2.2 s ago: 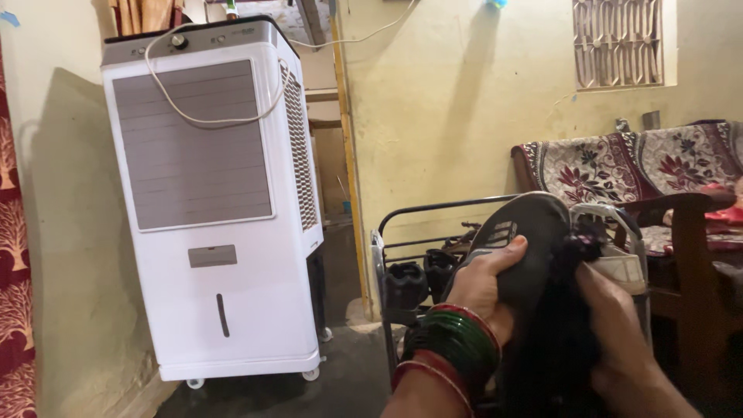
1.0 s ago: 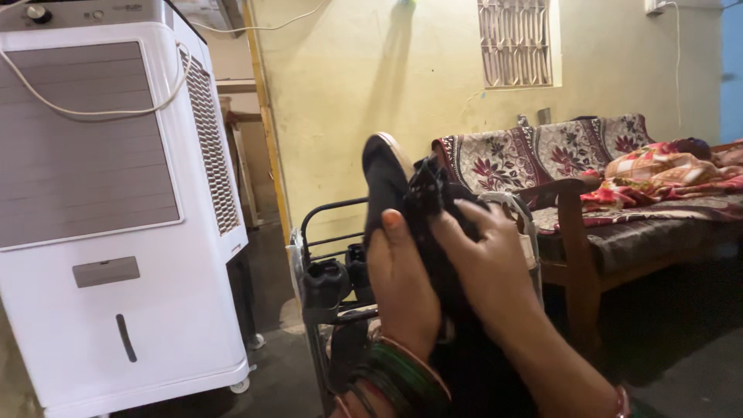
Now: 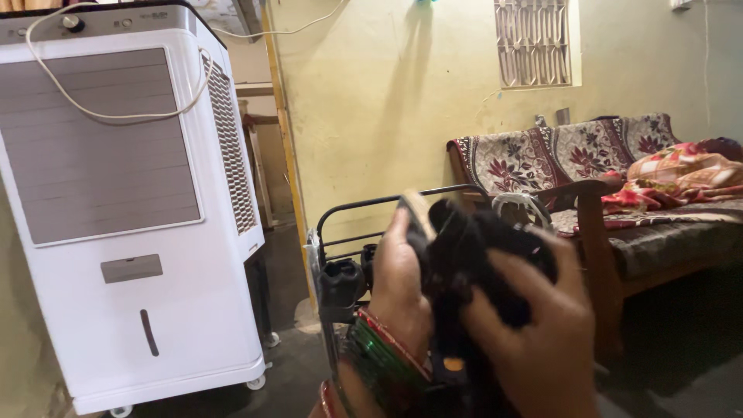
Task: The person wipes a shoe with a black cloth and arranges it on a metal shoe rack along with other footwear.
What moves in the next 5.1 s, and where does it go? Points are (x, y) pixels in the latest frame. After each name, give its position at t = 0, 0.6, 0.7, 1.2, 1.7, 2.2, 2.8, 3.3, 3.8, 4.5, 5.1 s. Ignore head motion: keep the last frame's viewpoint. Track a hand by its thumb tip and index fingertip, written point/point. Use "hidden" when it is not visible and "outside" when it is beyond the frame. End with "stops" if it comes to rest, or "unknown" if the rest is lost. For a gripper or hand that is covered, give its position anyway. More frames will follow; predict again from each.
black shoe with cream sole: (418, 230) (403, 214) (405, 220) (458, 231) (467, 232) (470, 233) (386, 220) (381, 199) (404, 220) (458, 211) (459, 221)
black cloth: (470, 273) (496, 262) (493, 265) (508, 270) (514, 270) (517, 270) (513, 262) (484, 292) (489, 283) (528, 260) (513, 298)
left hand: (398, 207)/(432, 201) (447, 198)/(450, 216) (437, 193)/(448, 204) (442, 201)/(465, 206) (444, 201)/(471, 207) (446, 203)/(471, 207) (448, 239)/(434, 267) (451, 256)/(454, 246) (435, 205)/(454, 212) (415, 182)/(446, 175) (503, 229)/(497, 242)
right hand: (468, 292)/(491, 251) (493, 216)/(505, 196) (494, 215)/(507, 192) (512, 238)/(523, 214) (530, 264)/(537, 242) (537, 269)/(537, 256) (514, 222)/(511, 204) (477, 225)/(474, 220) (507, 248)/(504, 236) (617, 245)/(577, 223) (533, 237)/(524, 237)

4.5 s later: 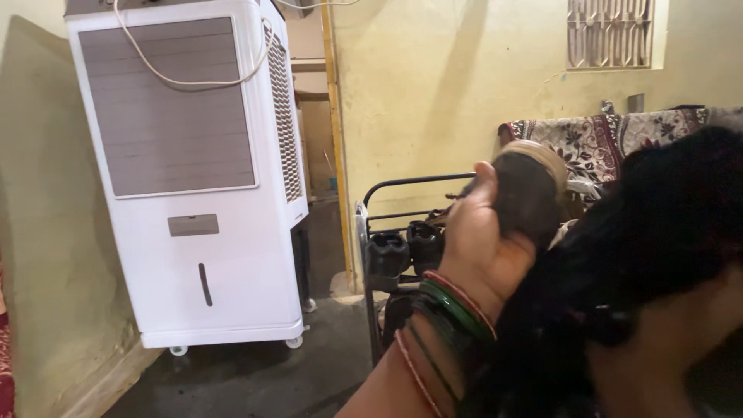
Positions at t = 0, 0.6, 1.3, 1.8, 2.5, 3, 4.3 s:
black shoe with cream sole: (525, 195) (526, 204) (501, 169) (484, 165) (454, 188) (487, 178) (502, 234)
black cloth: (604, 250) (577, 289) (557, 269) (529, 262) (504, 295) (537, 292) (579, 291)
left hand: (480, 162)/(514, 157) (578, 215)/(566, 230) (519, 151)/(514, 145) (479, 147)/(477, 143) (425, 137)/(435, 130) (481, 148)/(486, 146) (503, 162)/(490, 215)
right hand: (715, 239)/(668, 213) (607, 227)/(594, 226) (569, 213)/(550, 217) (529, 191)/(517, 191) (508, 258)/(497, 270) (545, 238)/(539, 231) (581, 218)/(562, 232)

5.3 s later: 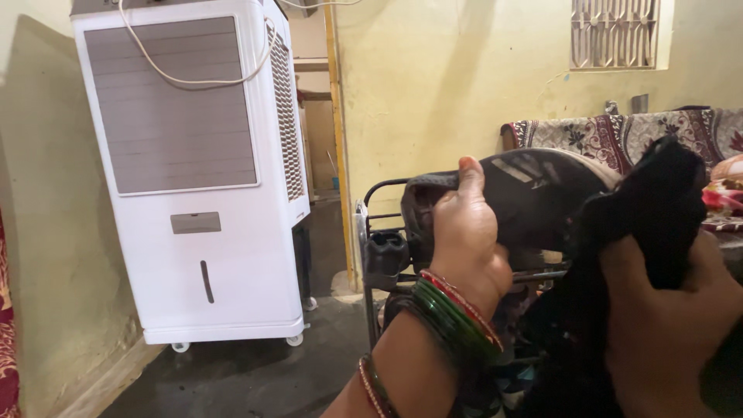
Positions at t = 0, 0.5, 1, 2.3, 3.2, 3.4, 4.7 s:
black shoe with cream sole: (517, 197) (515, 191) (511, 186) (463, 136) (425, 234) (413, 239) (407, 240)
black cloth: (604, 250) (589, 246) (575, 248) (479, 245) (495, 178) (491, 190) (487, 232)
left hand: (461, 160)/(493, 176) (497, 154)/(538, 166) (462, 173)/(510, 161) (381, 161)/(449, 150) (428, 159)/(487, 118) (417, 155)/(481, 123) (445, 149)/(490, 140)
right hand: (612, 237)/(627, 230) (602, 161)/(593, 161) (595, 187)/(590, 184) (471, 231)/(461, 205) (482, 144)/(479, 94) (487, 171)/(474, 119) (485, 173)/(472, 165)

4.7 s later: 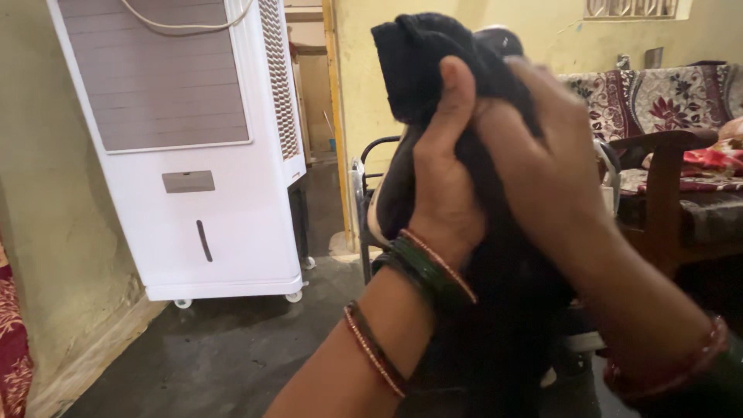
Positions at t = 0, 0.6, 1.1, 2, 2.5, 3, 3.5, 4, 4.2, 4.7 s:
black shoe with cream sole: (401, 186) (387, 197) (421, 190) (398, 208) (436, 194) (394, 187) (491, 145) (438, 219) (432, 215) (514, 137)
black cloth: (488, 174) (501, 186) (515, 166) (509, 222) (542, 183) (495, 198) (562, 169) (546, 197) (533, 213) (585, 182)
left hand: (443, 78)/(494, 71) (423, 101)/(492, 100) (442, 90)/(520, 75) (408, 97)/(475, 106) (475, 96)/(539, 78) (388, 80)/(480, 90) (435, 87)/(537, 89) (462, 110)/(549, 94) (445, 116)/(540, 115) (414, 117)/(534, 106)
right hand: (488, 106)/(474, 100) (515, 153)/(492, 151) (495, 75)/(492, 43) (492, 177)/(474, 158) (526, 87)/(521, 62) (497, 154)/(479, 133) (591, 60)/(570, 38) (540, 122)/(532, 103) (535, 158)/(535, 129) (627, 116)/(613, 99)

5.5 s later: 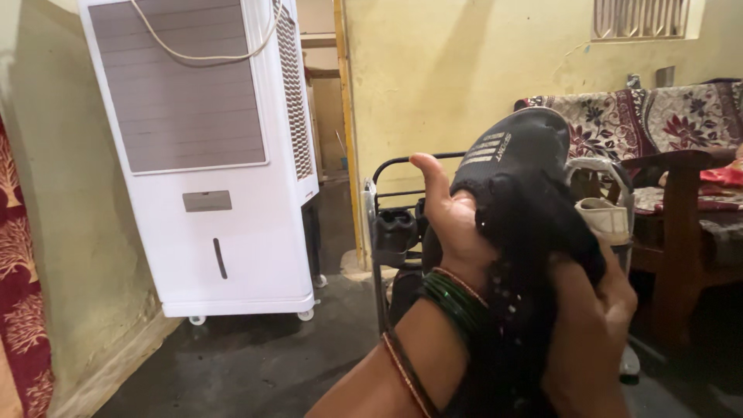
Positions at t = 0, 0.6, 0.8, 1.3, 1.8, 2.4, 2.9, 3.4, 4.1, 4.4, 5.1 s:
black shoe with cream sole: (511, 163) (500, 218) (494, 243) (473, 245) (453, 246) (508, 204) (493, 244) (515, 193) (478, 236) (465, 268) hidden
black cloth: (528, 267) (600, 215) (567, 237) (480, 273) (500, 261) (438, 288) (547, 226) (437, 274) (527, 225) (481, 239) (460, 272)
left hand: (415, 150)/(520, 144) (572, 205)/(573, 247) (575, 239)/(589, 224) unknown
right hand: (557, 254)/(551, 223) (655, 139)/(643, 113) (568, 158)/(561, 149) (460, 257)/(460, 216) (513, 214)/(516, 180) (447, 317)/(431, 267) (549, 148)/(555, 124) (433, 274)/(428, 236) (508, 142)/(517, 115) (462, 221)/(461, 193) (465, 261)/(458, 215)

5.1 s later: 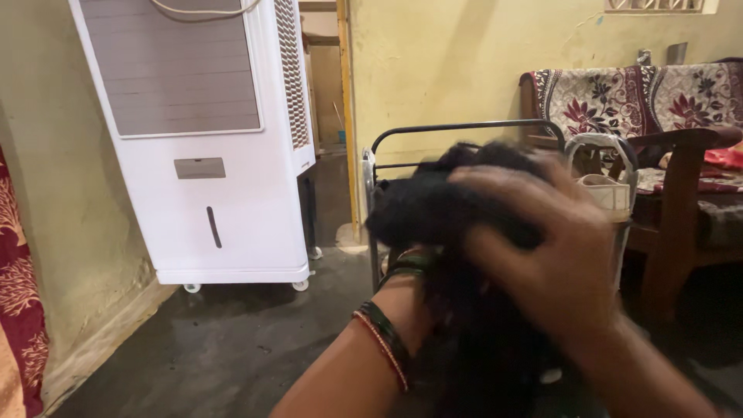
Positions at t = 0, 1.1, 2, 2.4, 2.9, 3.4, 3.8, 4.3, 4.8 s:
black shoe with cream sole: hidden (492, 194) (515, 182) (466, 256) (465, 230) (494, 222) (442, 249) (471, 215) (422, 271)
black cloth: (464, 238) (476, 277) (479, 256) (516, 274) (539, 252) (539, 242) (499, 223) (511, 212) (479, 244)
left hand: (499, 214)/(516, 222) (517, 219)/(535, 232) (509, 242)/(527, 261) (533, 227)/(557, 251) (507, 168)/(551, 178) (462, 202)/(504, 190) (444, 197)/(485, 182) (445, 199)/(488, 191) (440, 201)/(467, 184)
right hand: (470, 227)/(466, 177) (493, 284)/(481, 236) (484, 255)/(486, 218) (543, 248)/(546, 220) (549, 198)/(564, 175) (533, 174)/(547, 161) (517, 191)/(522, 165) (506, 171)/(523, 151) (465, 214)/(467, 185)

